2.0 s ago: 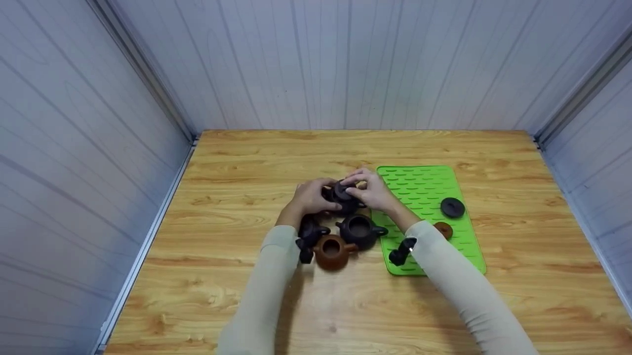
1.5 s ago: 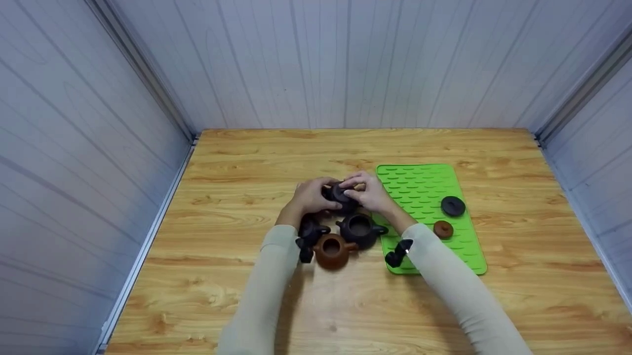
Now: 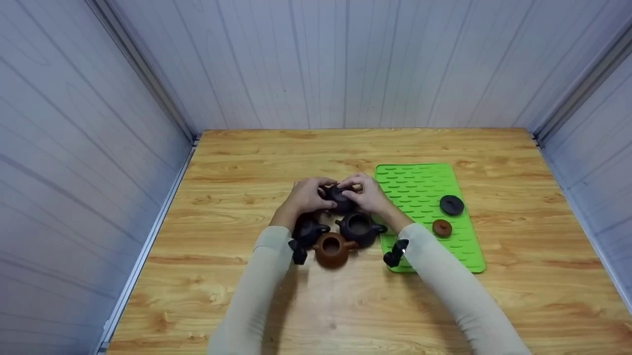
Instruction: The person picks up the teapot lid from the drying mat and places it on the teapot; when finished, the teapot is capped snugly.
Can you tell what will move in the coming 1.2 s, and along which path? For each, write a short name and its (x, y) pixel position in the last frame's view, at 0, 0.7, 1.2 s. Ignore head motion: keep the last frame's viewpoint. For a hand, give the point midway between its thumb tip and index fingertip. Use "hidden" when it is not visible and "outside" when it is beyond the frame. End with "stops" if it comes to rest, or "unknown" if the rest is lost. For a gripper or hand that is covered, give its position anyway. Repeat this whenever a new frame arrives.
left hand: (334, 191) (333, 202) (338, 210)

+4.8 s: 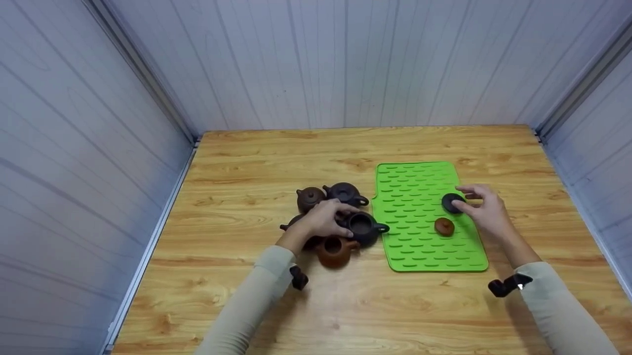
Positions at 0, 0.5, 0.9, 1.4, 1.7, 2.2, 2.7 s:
right hand: (451, 192) (449, 199) (451, 200) (450, 199) (450, 199) (448, 199) (440, 202)

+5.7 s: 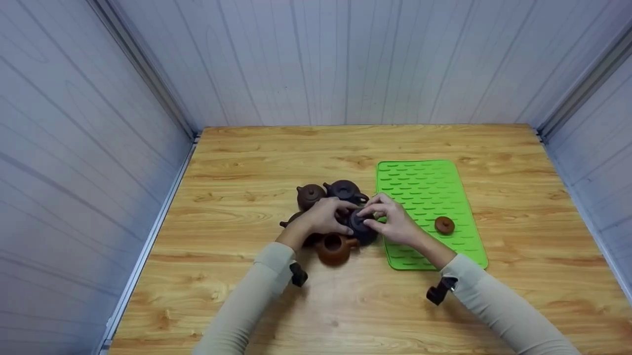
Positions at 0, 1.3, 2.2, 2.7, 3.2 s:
left hand: (354, 218) (344, 215) (317, 230) (319, 241) (322, 242)

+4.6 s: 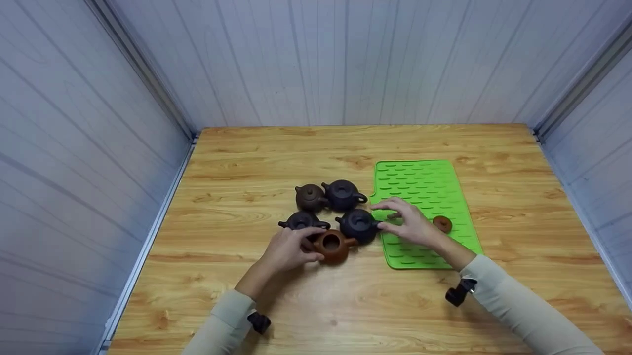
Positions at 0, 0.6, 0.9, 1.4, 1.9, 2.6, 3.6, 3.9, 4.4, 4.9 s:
small reddish-brown teapot lid: (442, 224) (442, 224) (442, 224) (442, 224) (442, 225) (442, 225) (422, 227) (409, 231) (387, 235) (367, 235)
right hand: (371, 215) (406, 212) (420, 211) (431, 219) (436, 221) (436, 222) (417, 226) (404, 231) (383, 235) (363, 234)

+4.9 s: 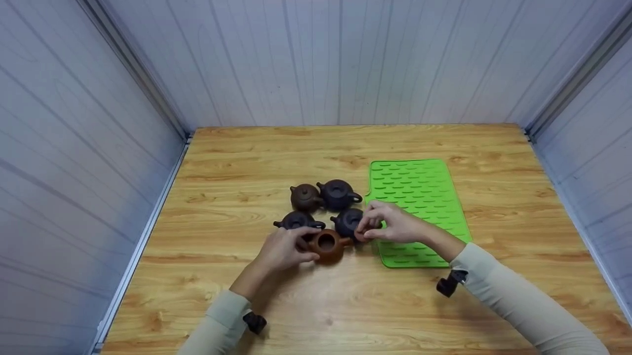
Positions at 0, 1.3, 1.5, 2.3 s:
small reddish-brown teapot lid: (361, 235) (326, 238) stops
right hand: (358, 234) (322, 238) (320, 241) (324, 237)

